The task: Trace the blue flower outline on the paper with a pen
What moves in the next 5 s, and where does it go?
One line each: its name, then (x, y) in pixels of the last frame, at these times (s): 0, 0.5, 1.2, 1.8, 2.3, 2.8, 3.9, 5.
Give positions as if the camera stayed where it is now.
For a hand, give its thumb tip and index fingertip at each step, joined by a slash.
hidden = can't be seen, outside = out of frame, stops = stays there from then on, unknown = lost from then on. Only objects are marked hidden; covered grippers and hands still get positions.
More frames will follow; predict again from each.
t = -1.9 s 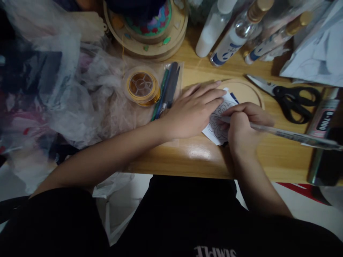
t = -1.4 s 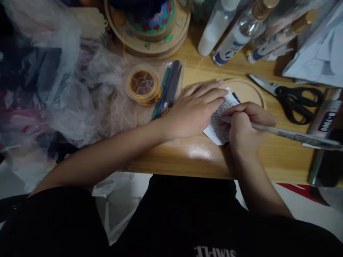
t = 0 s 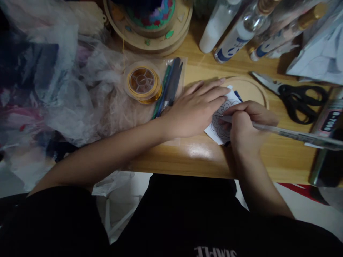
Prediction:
right hand: (234, 115)/(223, 114) (235, 115)/(221, 114) (231, 115)/(221, 115) (233, 114)/(222, 114) (232, 113)/(222, 116) (232, 115)/(221, 117) (231, 114)/(223, 119) (234, 115)/(225, 122)

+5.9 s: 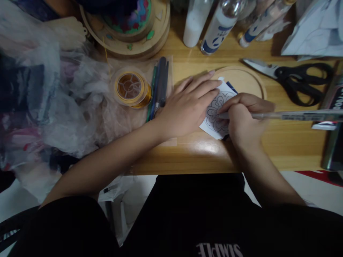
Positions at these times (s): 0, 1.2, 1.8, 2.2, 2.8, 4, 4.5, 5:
clear pen with white grip: (278, 116) hidden (282, 136) (270, 132) (270, 132) (270, 132) (272, 131) (274, 131)

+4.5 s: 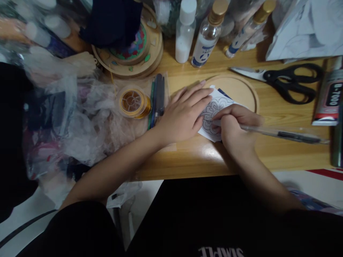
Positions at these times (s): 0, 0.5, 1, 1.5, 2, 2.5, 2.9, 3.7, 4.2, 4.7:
clear pen with white grip: (265, 131) (267, 131) (266, 130) (266, 131) (268, 128) (267, 129) (268, 128) (274, 125) (292, 112) (297, 110)
right hand: (222, 117)/(214, 123) (222, 118)/(213, 122) (222, 118)/(212, 121) (221, 119)/(211, 123) (220, 118)/(210, 124) (220, 118)/(211, 124) (221, 119)/(212, 124) (223, 117)/(216, 121) (247, 98)/(244, 105) (293, 71)/(254, 91)

